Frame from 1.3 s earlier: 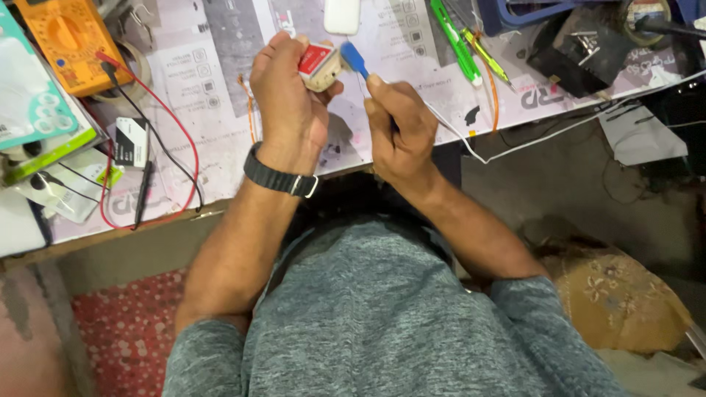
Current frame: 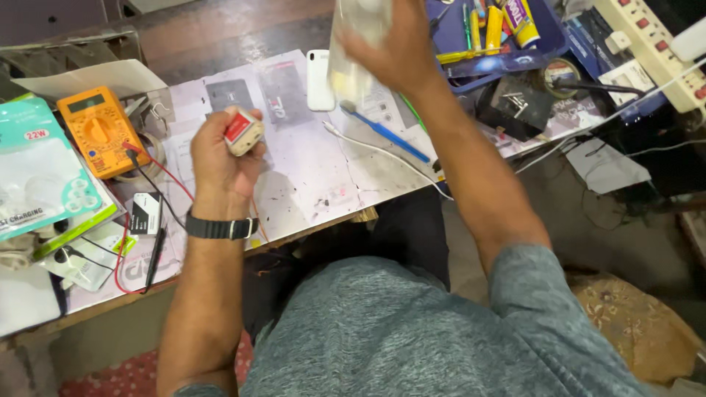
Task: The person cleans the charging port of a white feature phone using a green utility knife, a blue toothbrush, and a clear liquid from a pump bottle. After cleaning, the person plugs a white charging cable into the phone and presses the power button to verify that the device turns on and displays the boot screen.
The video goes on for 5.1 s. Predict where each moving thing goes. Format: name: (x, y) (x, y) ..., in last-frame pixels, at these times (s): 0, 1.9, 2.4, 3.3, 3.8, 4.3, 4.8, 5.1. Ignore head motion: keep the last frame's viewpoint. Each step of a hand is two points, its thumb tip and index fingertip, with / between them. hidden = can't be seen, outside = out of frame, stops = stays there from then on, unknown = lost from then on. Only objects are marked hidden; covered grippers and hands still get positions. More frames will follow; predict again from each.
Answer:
feature phone with exposed red battery: (242, 131) hidden (288, 139) (291, 134) (287, 132) (280, 130) stops
clear pump bottle: hidden (352, 270) (322, 192) (324, 188) (326, 185) (319, 176) stops

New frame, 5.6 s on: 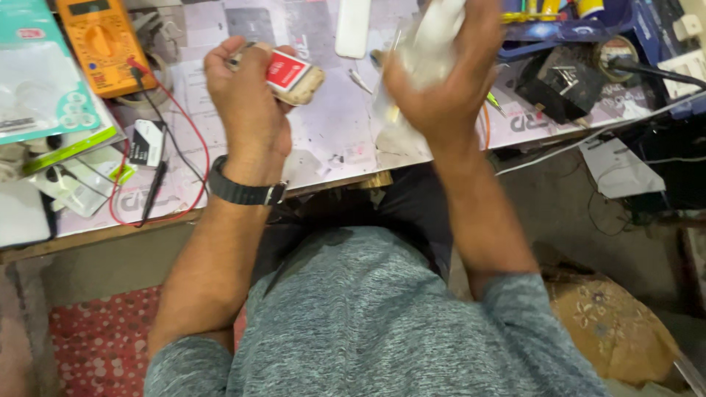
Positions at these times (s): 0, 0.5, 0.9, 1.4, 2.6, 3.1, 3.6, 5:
feature phone with exposed red battery: (282, 73) (272, 69) (290, 59) (301, 33) (315, 53) (314, 61) stops
blue toothbrush: (378, 60) (378, 60) (398, 72) (394, 64) (374, 90) (369, 102) (371, 97) (363, 99)
clear pump bottle: (419, 68) (412, 35) (407, 6) stops
left hand: (262, 47)/(242, 36) (255, 48)/(232, 29) (274, 38)/(254, 22) (279, 3)/outside (290, 23)/(282, 14) (295, 33)/(293, 29) (296, 36)/(289, 29) (291, 35)/(279, 26)

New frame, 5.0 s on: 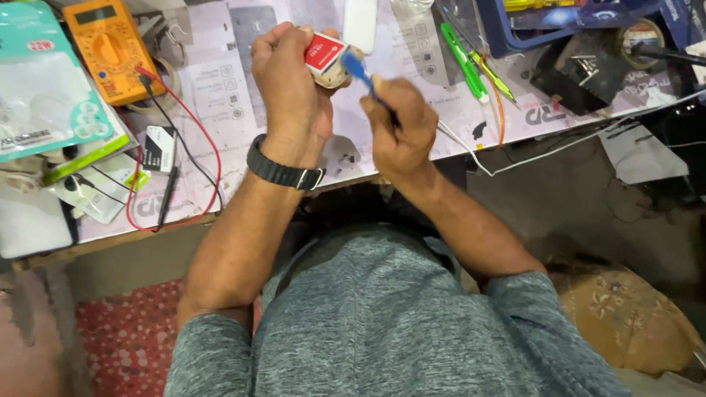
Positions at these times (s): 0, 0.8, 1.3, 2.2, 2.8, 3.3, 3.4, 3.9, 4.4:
blue toothbrush: (377, 96) (382, 93) (395, 93) (387, 100) (389, 104) (391, 104) (387, 108) (391, 101) (391, 101)

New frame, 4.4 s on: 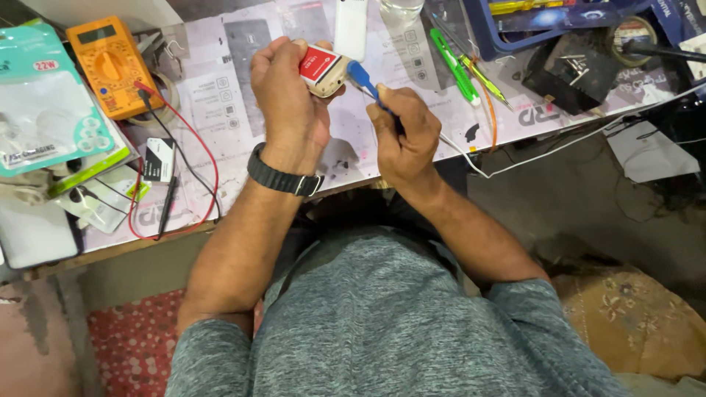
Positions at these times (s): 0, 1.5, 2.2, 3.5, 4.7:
blue toothbrush: (385, 105) (386, 110) (382, 113) (380, 113) (385, 124)
left hand: (298, 47)/(290, 38) (302, 51)/(299, 43) (302, 53)/(298, 49) (303, 55)/(297, 48) (292, 57)/(271, 41)
right hand: (372, 109)/(380, 94) (367, 107)/(381, 92) (369, 109)/(380, 96) (366, 110)/(378, 96) (389, 126)/(383, 107)

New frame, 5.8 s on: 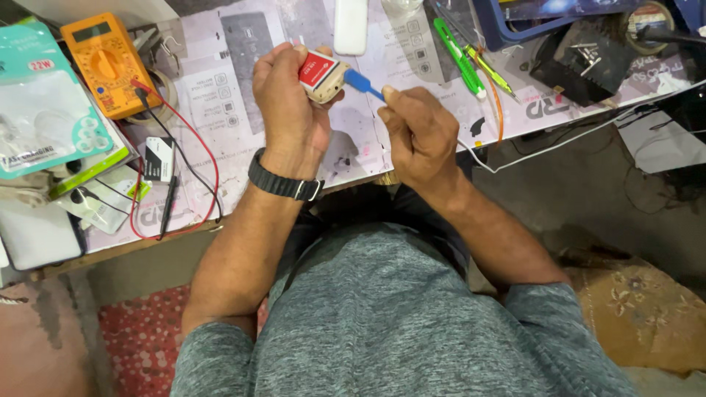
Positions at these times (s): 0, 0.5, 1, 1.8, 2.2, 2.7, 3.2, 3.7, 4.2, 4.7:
feature phone with exposed red battery: (320, 74) (319, 74) (321, 74) (289, 81) (303, 93) (323, 96) (321, 100) (313, 99) stops
blue toothbrush: (395, 103) (391, 106) (392, 104) (443, 83) stops
white charging cable: (494, 171) (494, 171) (494, 171) (494, 171) (465, 151) (458, 147) (459, 163) (458, 167) (468, 175) (467, 174)
left hand: (296, 50)/(291, 41) (299, 54)/(298, 49) (299, 53)/(296, 45) (263, 61)/(254, 49) (286, 69)/(296, 64) (304, 73)/(307, 62) (300, 75)/(299, 63) (291, 76)/(283, 59) (290, 81)/(271, 57) (294, 76)/(271, 57)
right hand: (383, 109)/(386, 91) (385, 111)/(383, 91) (388, 109)/(385, 91) (367, 81)/(376, 66) (357, 106)/(357, 96) (347, 120)/(357, 107) (351, 123)/(359, 112) (353, 125)/(352, 121) (358, 126)/(355, 128) (361, 125)/(361, 129)

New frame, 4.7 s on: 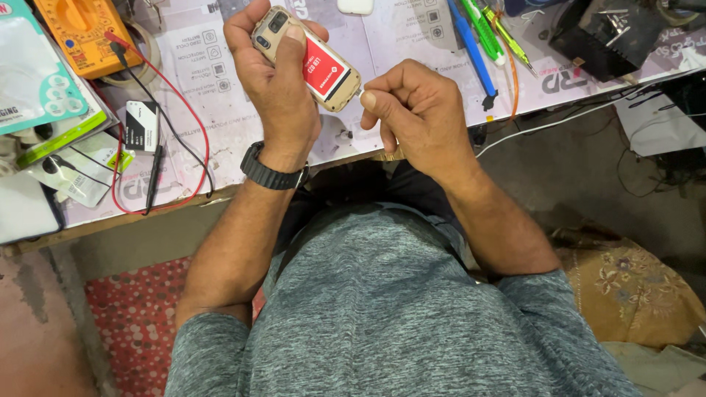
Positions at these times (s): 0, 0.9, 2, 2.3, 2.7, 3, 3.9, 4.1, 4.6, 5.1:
feature phone with exposed red battery: (311, 61) (309, 62) (312, 64) (311, 66) (313, 65) (312, 60) (323, 66) stops
left hand: (293, 33)/(267, 9) (290, 33)/(259, 10) (296, 37)/(269, 13) (295, 37)/(266, 14) (299, 35)/(275, 19) (301, 33)/(274, 21) (306, 39)/(277, 20) (306, 40)/(277, 22) (312, 38)/(283, 23) (314, 39)/(287, 21)
right hand: (369, 94)/(369, 98) (368, 93)/(368, 100) (369, 97)/(369, 102) (371, 97)/(370, 105) (372, 100)/(372, 107) (370, 100)/(372, 97) (375, 104)/(380, 98) (374, 105)/(379, 101) (372, 107)/(378, 100) (373, 109)/(385, 95)

